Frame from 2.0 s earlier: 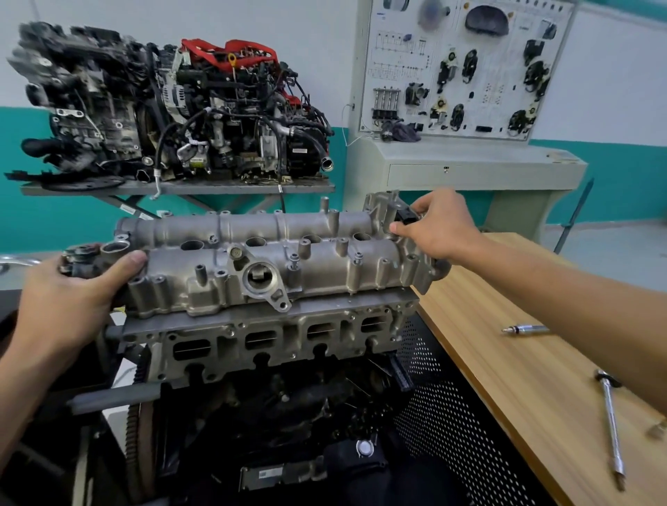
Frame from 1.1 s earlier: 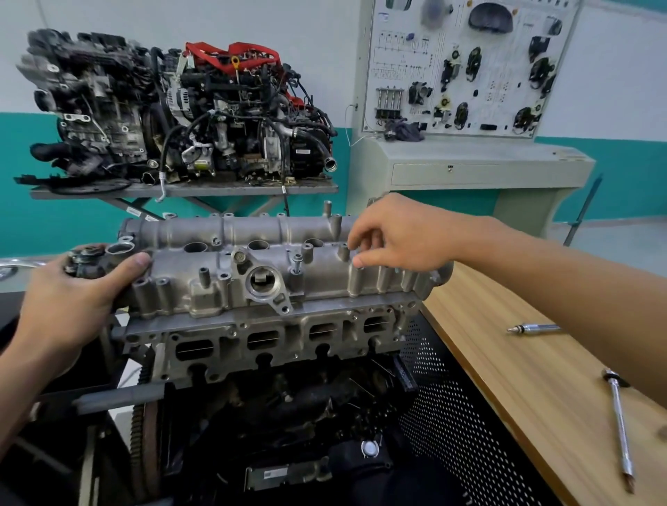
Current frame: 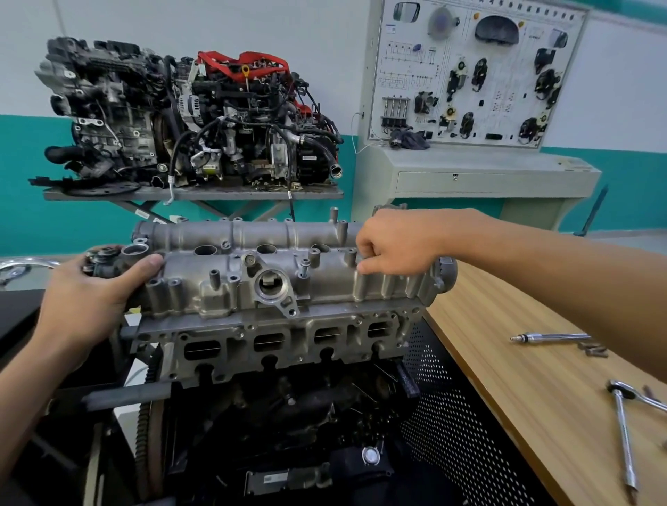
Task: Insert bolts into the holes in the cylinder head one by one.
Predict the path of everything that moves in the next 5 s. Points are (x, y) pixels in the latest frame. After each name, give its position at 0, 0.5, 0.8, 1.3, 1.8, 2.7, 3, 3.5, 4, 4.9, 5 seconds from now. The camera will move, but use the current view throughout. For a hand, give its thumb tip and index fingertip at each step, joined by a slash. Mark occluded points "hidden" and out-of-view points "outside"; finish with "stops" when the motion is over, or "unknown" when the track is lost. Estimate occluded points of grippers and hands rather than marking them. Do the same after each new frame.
bunch of long bolts: (102, 262) (102, 262) (103, 261) (102, 262) (92, 221) (113, 244) (100, 249) (104, 257) (110, 266) stops
long steel bolt: hidden hidden hidden hidden hidden (225, 251) (226, 252) (229, 275) (233, 273) (232, 276) (227, 274)
left hand: (148, 256)/(139, 250) (154, 259)/(147, 255) (157, 258)/(150, 257) (156, 256)/(147, 254) (145, 214)/(135, 240) (156, 235)/(120, 274) (145, 245)/(106, 271) (157, 260)/(132, 271) (146, 260)/(133, 282) (147, 258)/(125, 282) (147, 260)/(127, 281)
right hand: (349, 263)/(385, 263) (297, 265)/(304, 265) (274, 251)/(311, 245) (283, 252)/(322, 250) (181, 198)/(190, 200) (214, 223)/(217, 226) (214, 224)/(219, 225) (208, 271)/(227, 269) (228, 267)/(254, 263) (227, 266)/(245, 259) (244, 250)/(251, 254)

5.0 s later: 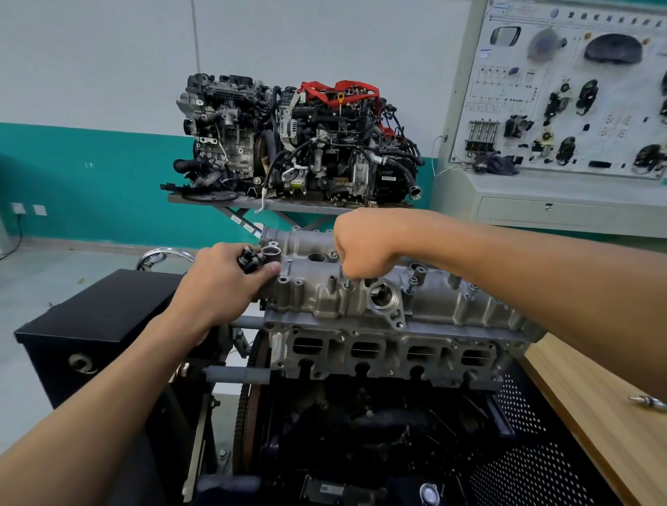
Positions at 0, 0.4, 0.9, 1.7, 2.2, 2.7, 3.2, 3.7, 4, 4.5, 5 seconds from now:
bunch of long bolts: (250, 259) (248, 257) (247, 259) (247, 260) (250, 253) (235, 256) (212, 265) (223, 265) (214, 251) (221, 233) (232, 218)
long steel bolt: hidden hidden hidden hidden hidden (263, 231) (282, 260) (279, 275) (278, 283) (281, 278) (285, 272)
left hand: (277, 260)/(260, 276) (278, 260)/(261, 270) (277, 260)/(265, 271) (277, 262)/(258, 281) (284, 273)/(280, 249) (271, 254)/(271, 266) (189, 222)/(248, 251) (194, 219)/(260, 248) (190, 207)/(249, 238) (201, 189)/(256, 225) (208, 171)/(266, 213)
right hand: (360, 261)/(370, 266) (359, 266)/(373, 272) (348, 263)/(367, 265) (340, 258)/(369, 267) (287, 233)/(325, 250) (271, 205)/(273, 207) (279, 230)/(280, 232) (257, 252)/(298, 263) (272, 265)/(301, 272) (259, 250)/(300, 261) (246, 223)/(297, 255)

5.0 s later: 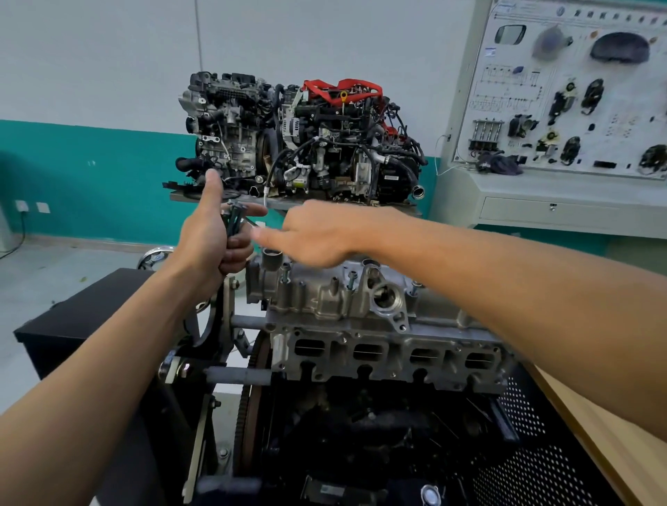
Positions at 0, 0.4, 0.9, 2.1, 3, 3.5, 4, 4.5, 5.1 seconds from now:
bunch of long bolts: (233, 218) (245, 228) (244, 239) (235, 255) (234, 252) (234, 251) (233, 252) (236, 255) (273, 162)
left hand: (209, 170)/(267, 213) (273, 228)/(265, 244) (267, 228)/(246, 262) (259, 238)/(267, 264) (254, 252)/(246, 275) (257, 250)/(247, 273) (256, 253)/(244, 272) (254, 254)/(249, 276) (276, 119)/(277, 173)
right hand: (248, 223)/(299, 256) (270, 261)/(294, 268) (281, 272)/(299, 268) (256, 255)/(286, 253) (267, 261)/(305, 266) (280, 269)/(288, 266) (256, 259)/(298, 262) (269, 267)/(299, 267) (275, 149)/(286, 169)

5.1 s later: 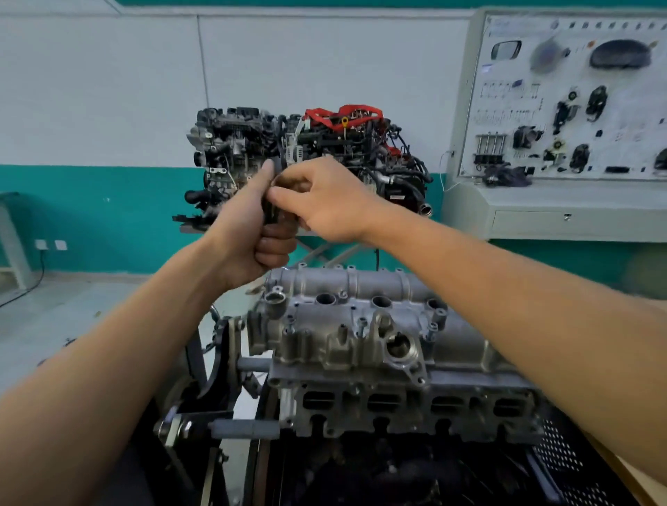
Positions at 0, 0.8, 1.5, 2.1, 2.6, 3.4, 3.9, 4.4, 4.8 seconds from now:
bunch of long bolts: (271, 207) (266, 227) (270, 245) (265, 246) (266, 247) (263, 248) (264, 248) (293, 207) (314, 225)
long steel bolt: (275, 193) (304, 249) (302, 263) (303, 264) (301, 265) (302, 268) (300, 267) (304, 260) (304, 260)
long steel bolt: hidden hidden hidden hidden hidden hidden hidden (295, 197) (358, 235)
left hand: (272, 162)/(274, 218) (279, 215)/(277, 245) (289, 248)/(279, 259) (277, 248)/(272, 258) (276, 249)/(271, 260) (276, 251)/(271, 261) (275, 252)/(270, 262) (316, 215)/(303, 199) (327, 232)/(318, 228)
right hand: (272, 193)/(284, 212) (302, 229)/(305, 236) (296, 256)/(306, 258) (292, 249)/(312, 255) (280, 249)/(316, 250) (287, 254)/(312, 256) (289, 250)/(310, 254) (293, 197)/(294, 203) (355, 211)/(354, 216)

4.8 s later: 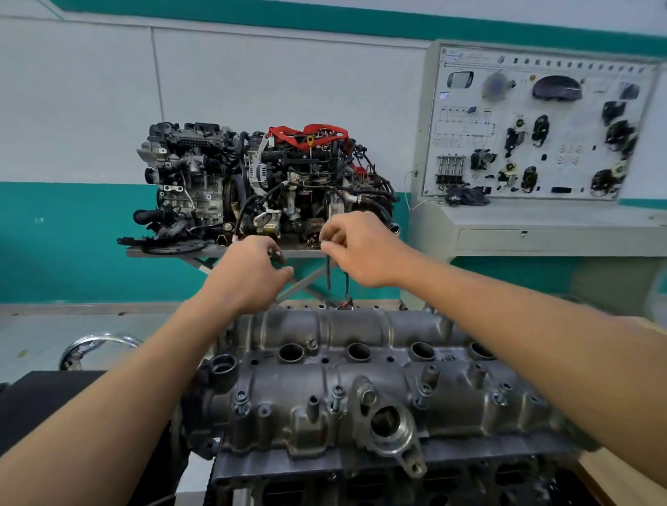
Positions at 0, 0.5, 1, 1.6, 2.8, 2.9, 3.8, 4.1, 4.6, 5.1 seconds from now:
long steel bolt: (328, 271) (325, 290) (322, 302) stops
long steel bolt: hidden hidden hidden hidden (407, 233) (442, 265) (436, 286) (435, 295) (447, 305) (448, 307)
long steel bolt: hidden hidden hidden hidden hidden hidden (376, 291) (385, 304) (375, 299) (374, 307)
left hand: (292, 266)/(281, 261) (272, 286)/(254, 293) (261, 294)/(253, 297) (272, 291)/(247, 294) (361, 223)/(368, 259) (369, 244)/(379, 261) (377, 275)/(383, 271) (400, 297)/(390, 307) (365, 305)/(374, 286) (392, 295)/(375, 287)
right hand: (324, 242)/(323, 247) (323, 263)/(320, 262) (318, 296)/(320, 295) (294, 290)/(334, 295) (418, 216)/(418, 233) (443, 241)/(444, 255) (435, 267)/(440, 282) (432, 285)/(437, 299) (431, 254)/(429, 296) (428, 263)/(426, 293)

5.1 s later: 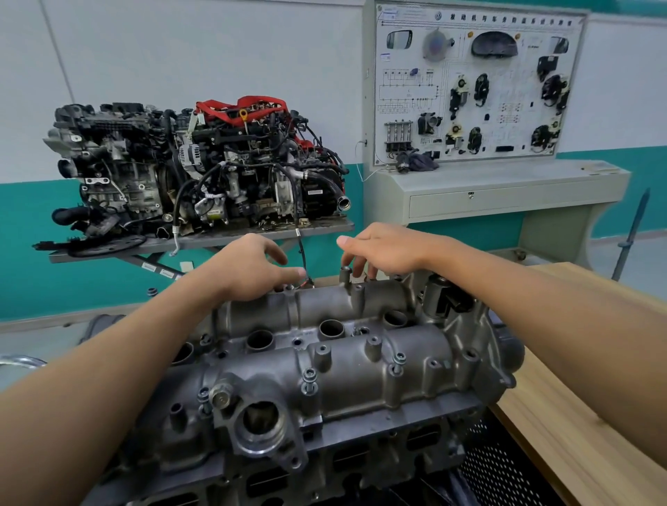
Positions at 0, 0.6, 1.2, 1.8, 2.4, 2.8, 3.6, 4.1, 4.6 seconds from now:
long steel bolt: (104, 419) (104, 419) (104, 419) (104, 419) (104, 419) (104, 419) (104, 419) (87, 426) (64, 445)
long steel bolt: (152, 293) (152, 293) (152, 293) (152, 293) (152, 293) (152, 297) (152, 303) (115, 309) hidden
long steel bolt: (224, 291) (224, 291) (224, 291) (224, 291) (224, 291) (224, 291) (224, 295) (209, 295) (209, 295)
left hand: (302, 273)/(288, 265) (308, 275)/(276, 278) (298, 280)/(275, 290) (310, 275)/(283, 286) (300, 278)/(279, 279) (283, 265)/(293, 252) (162, 290)/(164, 290) (86, 464)/(115, 436) (172, 419)/(195, 372)
right hand: (338, 234)/(343, 265) (339, 263)/(358, 269) (335, 267)/(365, 272) (349, 275)/(362, 272) (350, 269)/(359, 273) (327, 237)/(342, 245) (216, 292)/(233, 284) (295, 413)/(282, 397) (322, 399)/(278, 356)

